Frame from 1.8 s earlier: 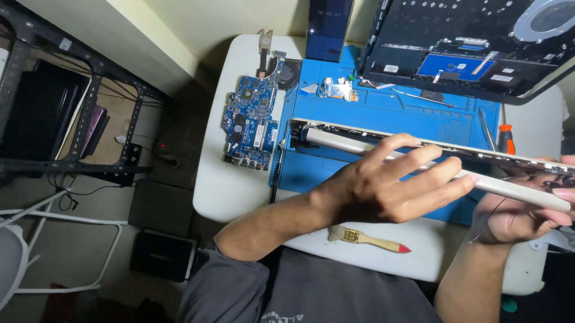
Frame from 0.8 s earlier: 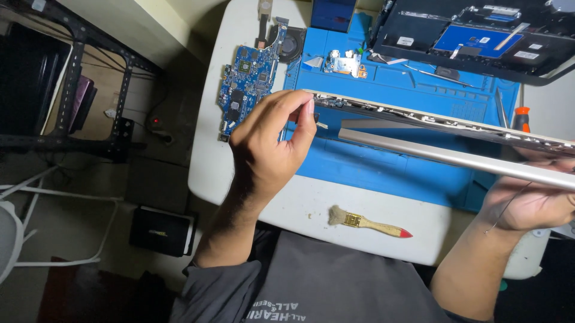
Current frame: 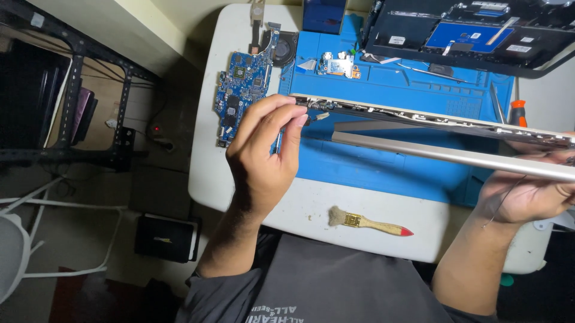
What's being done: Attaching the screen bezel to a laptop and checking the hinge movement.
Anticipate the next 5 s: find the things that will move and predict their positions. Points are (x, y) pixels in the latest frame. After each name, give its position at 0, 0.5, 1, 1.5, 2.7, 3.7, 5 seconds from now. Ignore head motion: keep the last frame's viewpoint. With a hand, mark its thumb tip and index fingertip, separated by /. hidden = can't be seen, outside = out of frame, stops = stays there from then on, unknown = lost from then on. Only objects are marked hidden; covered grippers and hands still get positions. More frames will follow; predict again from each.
left hand: (297, 113)/(302, 109) (287, 118)/(290, 105) (295, 121)/(291, 118) (298, 111)/(296, 109) (294, 122)/(295, 117) (326, 131)/(288, 128) (301, 105)/(284, 121)

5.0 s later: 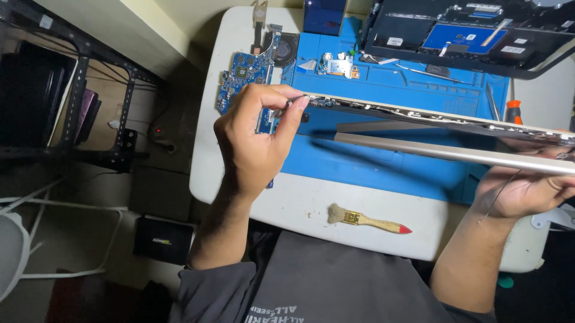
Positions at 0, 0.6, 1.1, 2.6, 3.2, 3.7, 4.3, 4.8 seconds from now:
left hand: (301, 97)/(285, 112) (298, 97)/(288, 101) (301, 115)/(294, 130) (298, 115)/(304, 106) (306, 116)/(298, 103) (393, 162)/(401, 161) (367, 149)/(375, 143) (356, 145)/(364, 142)
right hand: (569, 177)/outside (571, 171)/(569, 152) (569, 175)/outside (566, 173)/outside (573, 182)/outside (571, 175)/outside outside outside

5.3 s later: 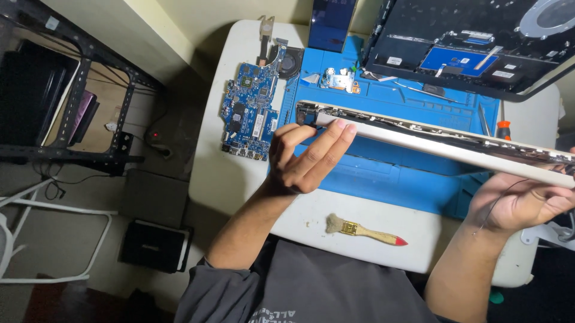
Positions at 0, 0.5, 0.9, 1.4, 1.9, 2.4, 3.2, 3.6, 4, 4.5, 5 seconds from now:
laptop screen assembly: (431, 147) (427, 147) (428, 149) (423, 145) (406, 141) (389, 139) (411, 135) (427, 150) (443, 142) (414, 132) (420, 127)
long silver hinge cover strip: (449, 151) (444, 145) (447, 143) (438, 138) (420, 132) (383, 125) (343, 180) (360, 79) (221, 99) (231, 35) (218, 51)
left hand: (342, 129)/(352, 127) (342, 125)/(352, 121) (344, 123)/(348, 119) (329, 122)/(312, 106) (322, 119)/(309, 97) (321, 118)/(307, 89) (264, 151)/(242, 125) (276, 155)/(267, 148) (275, 178)/(267, 165) (274, 177)/(276, 134) (325, 110)/(314, 101)
right hand: (556, 187)/(574, 170) (550, 176)/(546, 181) (561, 186)/(574, 162) (559, 179)/(569, 166) (552, 164)/(548, 145) (481, 153)/(495, 129) (545, 159)/(559, 131) (554, 175)/(570, 146) (574, 169)/outside (561, 146)/outside (566, 132)/outside

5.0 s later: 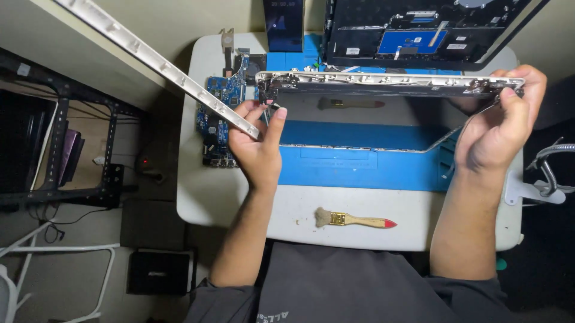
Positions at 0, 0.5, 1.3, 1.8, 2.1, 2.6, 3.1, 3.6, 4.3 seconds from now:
long silver hinge cover strip: (166, 72) (206, 137) (181, 75) (182, 50) (244, 35) (340, 53) (319, 47) (404, 64) (434, 133)
left hand: (281, 111)/(271, 104) (289, 111)/(286, 109) (263, 88)/(260, 89) (261, 83)/(259, 83) (262, 80)/(263, 85) (271, 80)/(278, 80) (273, 78)/(263, 88) (275, 81)/(292, 85) (308, 94)/(310, 86)
right hand: (506, 95)/(513, 78) (504, 95)/(512, 78) (496, 114)/(515, 76) (487, 98)/(514, 75) (493, 96)/(520, 77) (491, 98)/(522, 81) (486, 99)/(520, 82) (487, 100)/(519, 86) (490, 102)/(517, 91)

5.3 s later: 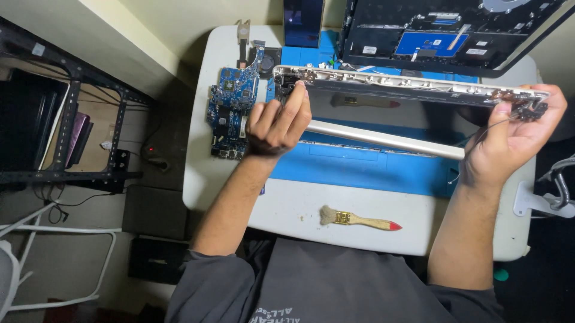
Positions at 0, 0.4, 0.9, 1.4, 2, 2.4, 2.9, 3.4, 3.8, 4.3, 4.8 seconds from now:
laptop screen assembly: (391, 111) (389, 110) (391, 111) (391, 111) (374, 153) (358, 186) (362, 186) (363, 176) (369, 184) (366, 189) (361, 186)
long silver hinge cover strip: (364, 135) (362, 145) (354, 157) (293, 173) (210, 46) (200, 80) (211, 82) (195, 71) (307, 61) (285, 49) (155, 74)
left hand: (297, 93)/(303, 97) (301, 89)/(298, 102) (299, 89)/(295, 102) (279, 98)/(260, 74) (275, 98)/(255, 121) (262, 131)/(245, 155) (265, 133)/(246, 155) (269, 134)/(254, 152) (289, 150)/(261, 93) (267, 111)/(261, 112) (249, 121)/(236, 118)
right hand: (505, 101)/(534, 91) (503, 103)/(533, 93) (503, 103)/(534, 92) (505, 93)/(532, 85) (478, 99)/(496, 77) (444, 135)/(450, 120) (448, 134)/(453, 120) (473, 132)/(470, 138) (480, 138)/(473, 136) (479, 148)/(474, 150) (482, 141)/(480, 141)

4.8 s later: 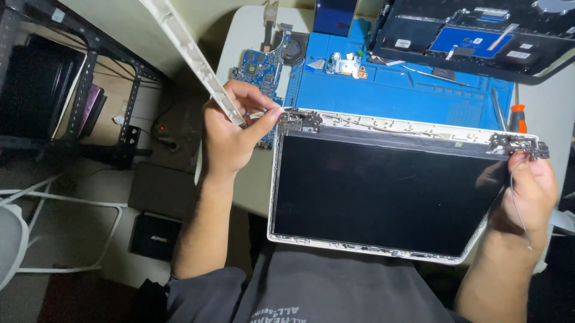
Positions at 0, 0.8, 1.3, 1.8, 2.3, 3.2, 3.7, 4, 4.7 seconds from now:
laptop screen assembly: (385, 187) (391, 183) (399, 173) (393, 158) (415, 123) (431, 135) (454, 142) (457, 144) (462, 146)
long silver hinge cover strip: (189, 49) (381, 144) (402, 109) (470, 101) (470, 112) (466, 132) (473, 128) (473, 131) (471, 135)
left hand: (279, 108)/(266, 103) (309, 123)/(276, 136) (314, 163)/(298, 130) (301, 102)/(328, 97) (361, 83)/(409, 87) (372, 100)/(417, 108) (379, 94)/(419, 101) (378, 93)/(420, 101) (377, 106)/(418, 107)
right hand: (517, 151)/(513, 151) (522, 161)/(510, 155) (539, 156)/(537, 145) (537, 142)/(542, 131) (572, 125)/(561, 134) outside (566, 177)/outside outside (574, 170)/(574, 162)

